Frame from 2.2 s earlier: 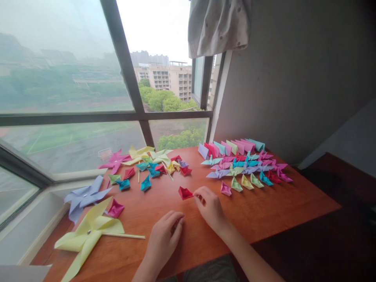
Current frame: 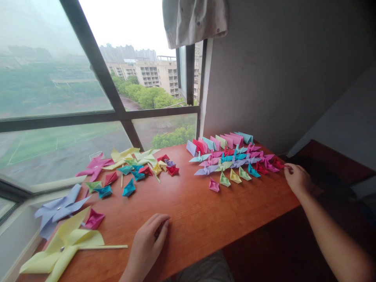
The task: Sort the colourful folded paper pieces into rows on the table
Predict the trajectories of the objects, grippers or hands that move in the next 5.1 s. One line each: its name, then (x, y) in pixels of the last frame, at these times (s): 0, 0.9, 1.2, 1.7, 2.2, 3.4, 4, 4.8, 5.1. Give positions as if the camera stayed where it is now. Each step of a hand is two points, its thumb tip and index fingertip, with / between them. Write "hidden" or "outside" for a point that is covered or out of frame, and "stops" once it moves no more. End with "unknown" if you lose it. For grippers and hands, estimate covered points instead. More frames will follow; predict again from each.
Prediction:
red paper boat: (173, 171) (173, 171) (173, 171) (173, 171) (173, 171) (173, 171) (173, 171) (172, 176) (177, 198)
right hand: (287, 169)/(285, 166) (282, 167)/(284, 159) (283, 167)/(286, 160) (285, 167)/(282, 163) (286, 168)/(283, 163) (289, 165)/(287, 163) (198, 187)/(194, 183) (178, 177)/(175, 176) (185, 202)/(183, 204)

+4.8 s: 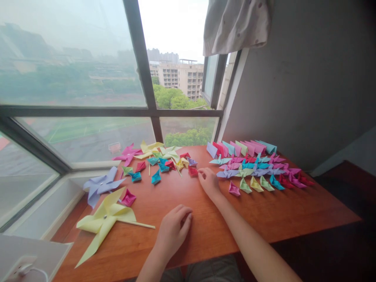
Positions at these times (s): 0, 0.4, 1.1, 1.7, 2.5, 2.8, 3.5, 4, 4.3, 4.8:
red paper boat: (193, 172) (199, 192) (201, 217) (247, 202) (244, 195) stops
teal paper boat: (156, 178) (156, 178) (156, 178) (156, 178) (156, 178) (156, 178) (156, 178) (157, 176) (177, 188) (204, 213)
left hand: (191, 216)/(194, 217) (188, 214)/(192, 206) (189, 220)/(198, 212) (190, 215)/(196, 211) (191, 215)/(196, 211) (191, 215)/(196, 212) (186, 210)/(191, 206) (154, 184)/(153, 183) (170, 194)/(172, 195) (193, 214)/(200, 215)
right hand: (200, 173)/(197, 173) (207, 197)/(205, 199) (211, 224)/(207, 225) (257, 216)/(254, 212) (252, 203)/(249, 200) (252, 203)/(249, 200) (224, 209)/(218, 207) (218, 209)/(213, 209) (217, 210)/(212, 208) (215, 214)/(209, 215)

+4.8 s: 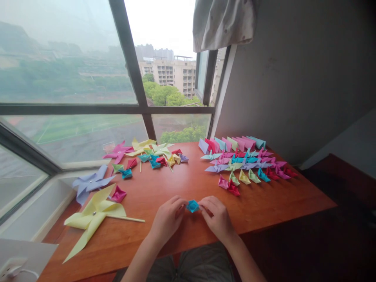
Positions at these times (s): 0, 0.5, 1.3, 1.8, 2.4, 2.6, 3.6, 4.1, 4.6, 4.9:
teal paper boat: (193, 206) (200, 199) (244, 187) stops
red paper boat: (162, 161) (162, 161) (162, 161) (162, 161) (162, 161) (162, 161) (179, 184) (191, 207) (199, 199) (248, 183)
left hand: (182, 208)/(189, 208) (177, 201)/(179, 194) (179, 202)/(181, 197) (179, 202)/(181, 197) (171, 189)/(174, 183) (156, 169)/(158, 165) (172, 179)/(173, 183) (183, 197)/(183, 203) (178, 199)/(179, 204) (179, 200)/(180, 205)
right hand: (203, 206)/(198, 207) (212, 205)/(207, 206) (251, 193)/(250, 191) (251, 194)/(250, 190) (208, 202)/(204, 200) (203, 204)/(199, 204) (204, 205)/(198, 202) (201, 210)/(196, 206) (209, 206)/(205, 206) (256, 194)/(255, 191)

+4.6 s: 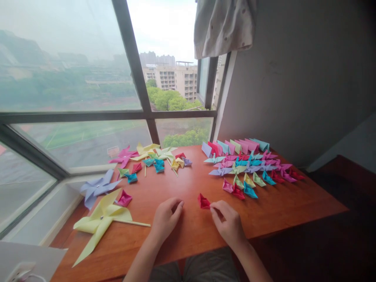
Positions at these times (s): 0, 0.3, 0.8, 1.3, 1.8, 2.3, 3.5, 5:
red paper boat: (204, 202) (253, 187) (259, 189) stops
teal paper boat: (159, 168) (159, 168) (159, 168) (159, 168) (159, 168) (159, 168) (159, 168) (188, 206)
left hand: (182, 203)/(184, 208) (183, 204)/(185, 209) (184, 208)/(185, 212) (184, 209)/(186, 213) (185, 209)/(186, 213) (185, 210)/(186, 213) (164, 182)/(166, 180) (178, 207)/(184, 207)
right hand: (214, 210)/(210, 210) (262, 197)/(260, 195) (267, 195)/(265, 194) (266, 196)/(266, 192) (264, 195)/(266, 191) (266, 194)/(264, 191) (211, 206)/(205, 202) (208, 208)/(204, 202)

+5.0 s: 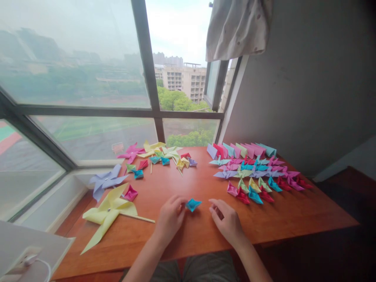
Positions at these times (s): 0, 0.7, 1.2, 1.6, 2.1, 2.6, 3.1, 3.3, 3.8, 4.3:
teal paper boat: (193, 205) (201, 207) (279, 191) (279, 194) (277, 194) stops
left hand: (183, 206)/(189, 206) (186, 211)/(193, 205) (179, 228)/(188, 220) (185, 223)/(191, 217) stops
right hand: (213, 209)/(208, 203) (212, 212)/(206, 212) (291, 203)/(287, 198) (290, 203)/(287, 199) (285, 201)/(282, 197) (289, 201)/(288, 195) (286, 198)/(285, 193) (290, 199)/(289, 195) (284, 199)/(283, 196) (283, 198)/(282, 196)

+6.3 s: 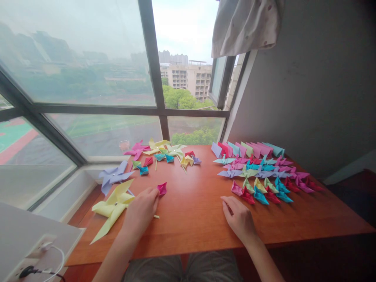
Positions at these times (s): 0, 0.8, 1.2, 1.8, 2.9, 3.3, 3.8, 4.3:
magenta paper boat: (162, 189) (199, 208) (210, 202) (299, 193) (294, 194) (294, 194) (293, 194) (291, 191)
left hand: (156, 196)/(157, 201) (191, 210)/(194, 211) (188, 210)/(193, 208) stops
right hand: (226, 204)/(220, 199) (208, 208)/(201, 205) (220, 208)/(215, 207) (310, 203)/(308, 199) (301, 200)/(300, 197) (302, 200)/(300, 196) (301, 200)/(299, 195) (288, 195)/(287, 189)

